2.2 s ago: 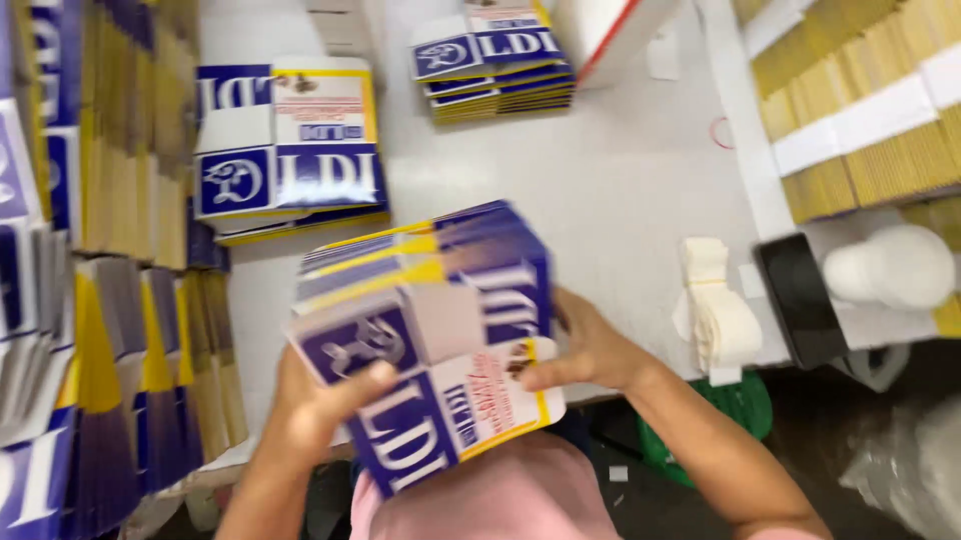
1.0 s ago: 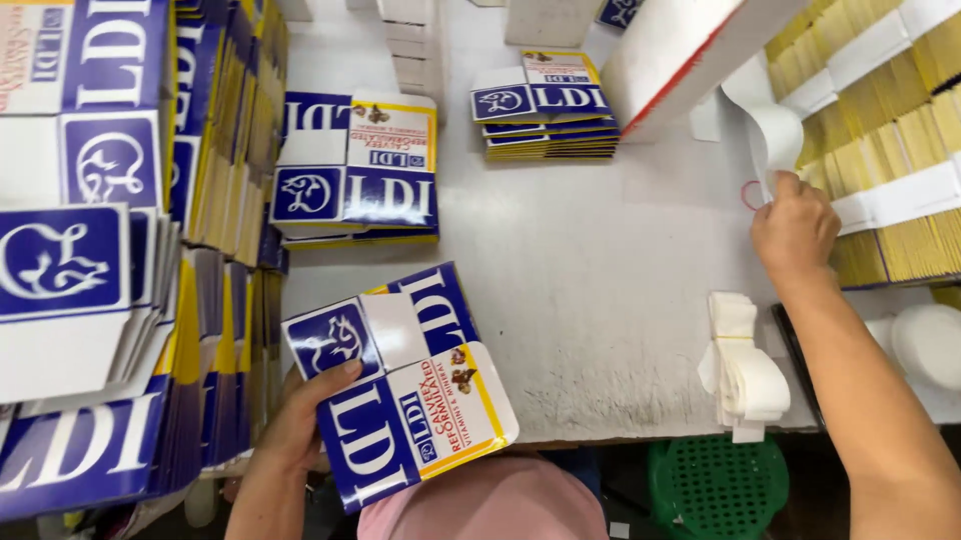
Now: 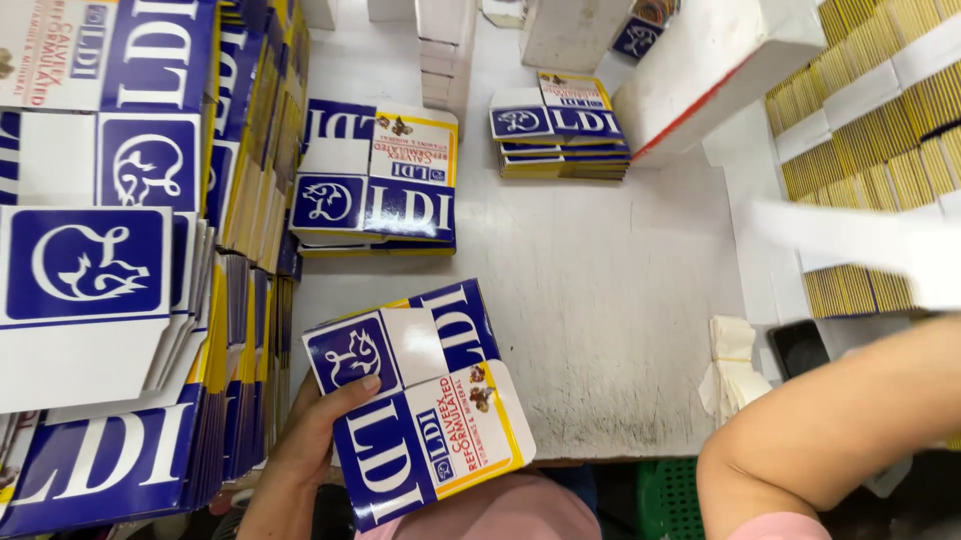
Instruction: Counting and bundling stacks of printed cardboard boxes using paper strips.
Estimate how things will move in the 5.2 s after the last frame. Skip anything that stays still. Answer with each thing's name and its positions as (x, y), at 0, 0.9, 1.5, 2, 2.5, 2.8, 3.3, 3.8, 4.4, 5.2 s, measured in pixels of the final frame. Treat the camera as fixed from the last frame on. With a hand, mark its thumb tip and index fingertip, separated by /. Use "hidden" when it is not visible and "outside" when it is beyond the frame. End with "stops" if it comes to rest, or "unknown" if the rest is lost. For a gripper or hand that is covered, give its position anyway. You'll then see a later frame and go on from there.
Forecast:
stack of flat blue and yellow LDI boxes: (417, 402) (416, 389) (424, 389) (413, 433) (473, 435) (529, 406) (561, 373) (587, 376) (584, 402) (601, 381)
long white paper strip: (878, 243) (816, 232) (545, 108) (542, 243) (569, 265) stops
left hand: (369, 382)/(369, 353) (370, 376)/(371, 349) (374, 374)/(375, 349) (357, 436)/(368, 401) (399, 428)/(435, 384) (475, 422)/(458, 354) (501, 432)/(475, 325) (505, 435)/(459, 321) (536, 444)/(478, 334) (548, 429)/(474, 324)
right hand: (907, 18)/(875, 4) (766, 268)/(819, 173) (600, 180)/(586, 126) (549, 373)/(552, 325) (694, 407)/(592, 346) (617, 467)/(584, 352) (627, 439)/(593, 320) (649, 462)/(683, 310) (625, 461)/(688, 329) (630, 452)/(688, 330)

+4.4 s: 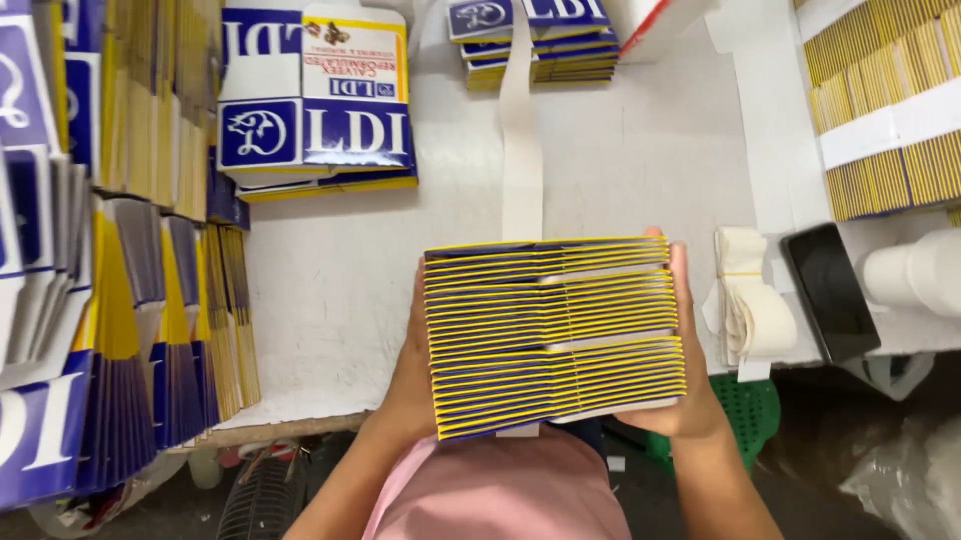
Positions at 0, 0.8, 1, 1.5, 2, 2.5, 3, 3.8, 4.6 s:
stack of flat blue and yellow LDI boxes: (553, 333) (571, 309) (569, 311) (566, 307) (558, 305) (576, 289) (552, 238) (558, 247) (557, 252)
left hand: (506, 381)/(433, 265) (516, 364)/(429, 255) (512, 369)/(422, 253) (481, 343)/(452, 243) (485, 349)/(467, 262) (486, 359)/(471, 281) (482, 337)/(451, 255) (503, 338)/(436, 198) (571, 301)/(574, 232)
right hand: (595, 394)/(671, 243) (603, 383)/(671, 244) (621, 374)/(684, 244) (615, 374)/(691, 205) (618, 361)/(635, 201) (648, 318)/(632, 213) (613, 199)/(591, 192) (607, 210)/(592, 201) (630, 343)/(629, 332)

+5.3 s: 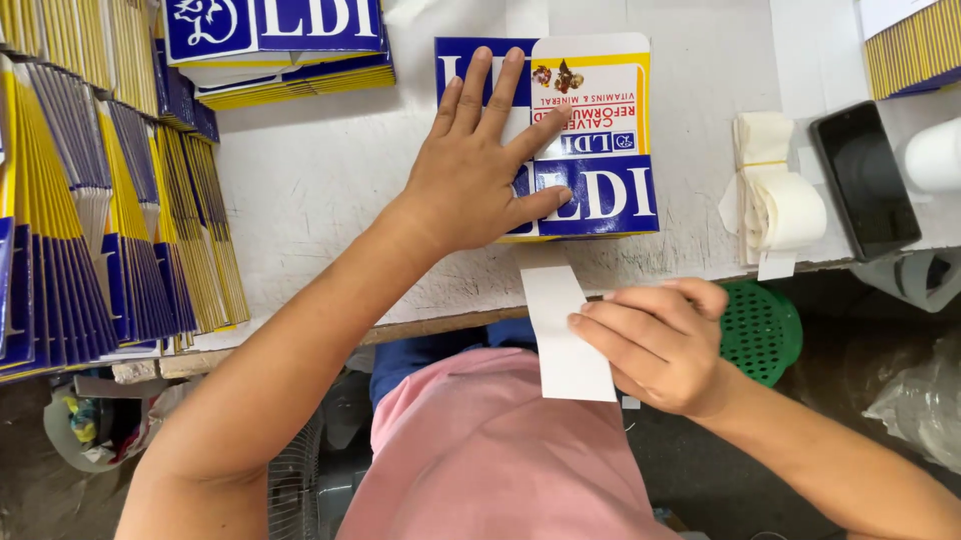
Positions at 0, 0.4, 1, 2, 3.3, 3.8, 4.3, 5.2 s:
long white paper strip: (568, 330) (567, 173) (553, 149) (549, 139) (546, 141) (542, 116) (545, 130) (554, 148)
left hand: (563, 195)/(565, 112) (550, 195)/(566, 112) (569, 222)/(510, 136) (567, 219)/(516, 52) (546, 64)/(539, 41) (542, 62)/(533, 35) (516, 64)/(537, 56) (536, 113)/(523, 102)
right hand: (586, 349)/(578, 317) (596, 143)/(607, 124) (552, 109)/(564, 77) (550, 90)/(581, 39) (567, 35)/(568, 29) outside (596, 71)/(560, 68) (507, 42)/(534, 13)

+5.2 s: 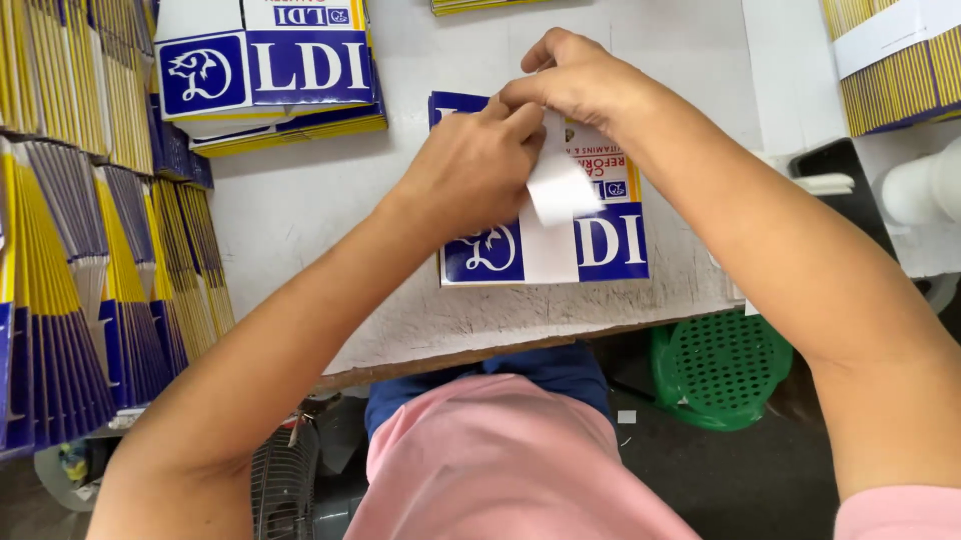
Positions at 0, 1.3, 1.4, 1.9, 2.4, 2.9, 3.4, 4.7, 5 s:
stack of flat blue and yellow LDI boxes: (541, 189) (535, 182) (534, 186) (528, 184) (532, 190) (532, 189) (540, 163) stops
long white paper strip: (553, 192) (542, 180) (541, 184) (535, 182) (539, 186) (538, 184) (543, 160) stops
small white adhesive label: hidden hidden hidden hidden hidden (744, 271) (742, 206) (566, 271) (575, 252)
left hand: (534, 166)/(521, 156) (551, 283)/(547, 238) (550, 283)/(547, 237) (544, 282)/(541, 235) (545, 282)/(543, 239) (546, 282)/(543, 239) (549, 259)/(560, 208) (541, 259)/(557, 229) (556, 274)/(564, 234)
right hand: (504, 97)/(529, 64) (732, 282)/(788, 251) (747, 265)/(779, 238) (742, 241)/(742, 206) (747, 244)/(757, 225) (760, 255)/(772, 237) (788, 228)/(795, 221) (577, 277)/(579, 287) (573, 276)/(572, 268)

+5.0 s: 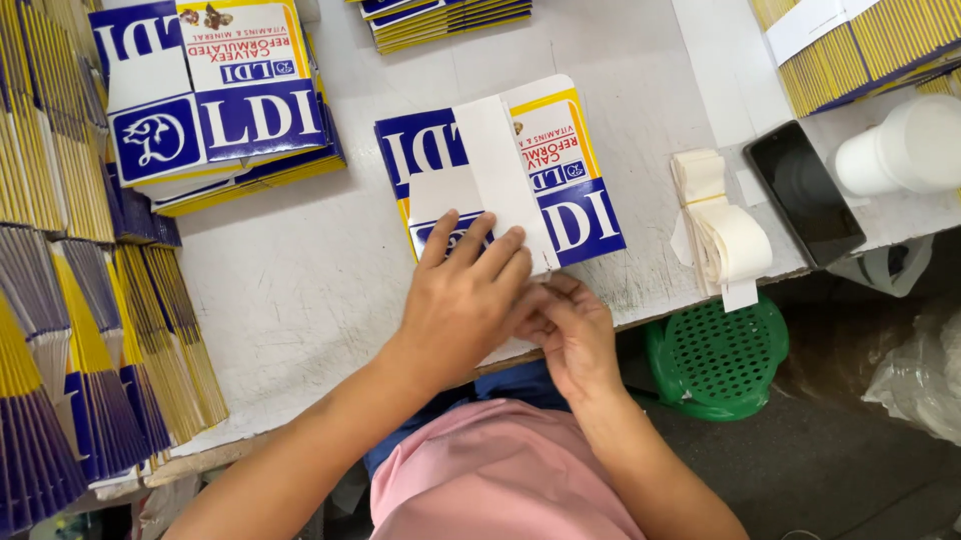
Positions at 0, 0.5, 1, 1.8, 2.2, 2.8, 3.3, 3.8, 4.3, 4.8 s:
stack of flat blue and yellow LDI boxes: (499, 183) (496, 182) (493, 179) (505, 245) (504, 252) (482, 242) (450, 253) (432, 226) (429, 228) (456, 201)
long white paper strip: (503, 183) (497, 176) (498, 175) (510, 241) (509, 248) (485, 238) (453, 251) (433, 223) (429, 226) (460, 189)
left hand: (525, 295)/(527, 255) (514, 299)/(522, 238) (423, 172)/(382, 148) (457, 317)/(391, 207) (456, 324)/(439, 275) (455, 302)/(441, 265) (447, 303)/(441, 276) (443, 294)/(430, 268) (450, 301)/(435, 268) (460, 290)/(444, 257)
right hand: (547, 292)/(546, 284) (566, 283)/(552, 276) (564, 129)/(543, 113) (571, 296)/(562, 257) (541, 302)/(550, 261) (538, 293)/(554, 249) (537, 304)/(591, 218) (538, 292)/(601, 202) (536, 299)/(605, 215) (539, 281)/(601, 208)

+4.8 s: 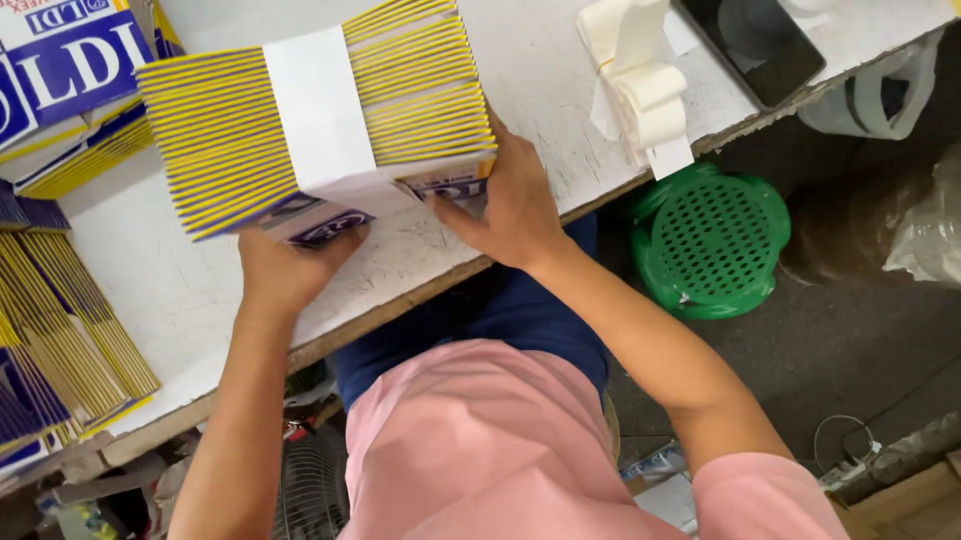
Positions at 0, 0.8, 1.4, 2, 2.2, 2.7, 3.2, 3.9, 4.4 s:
stack of flat blue and yellow LDI boxes: (320, 127) (381, 130) (360, 158) (351, 133) (358, 134) (348, 153) (352, 146) (320, 185) (289, 214)
long white paper strip: (320, 112) (380, 131) (365, 162) (350, 127) (358, 132) (349, 152) (354, 145) (319, 183) (281, 214)
left hand: (366, 228)/(339, 196) (355, 224)/(298, 171) (347, 221)/(283, 173) (365, 215)/(324, 181) (366, 204)/(315, 170) (365, 214)/(301, 179) (364, 211)/(278, 169) (345, 215)/(308, 209) (343, 247)/(303, 241)
right hand: (437, 197)/(473, 97) (431, 199)/(444, 156) (421, 172)/(431, 114) (440, 182)/(428, 149) (436, 171)/(421, 124) (433, 175)/(415, 96) (437, 173)/(417, 107) (439, 169)/(435, 57) (486, 195)/(460, 95)

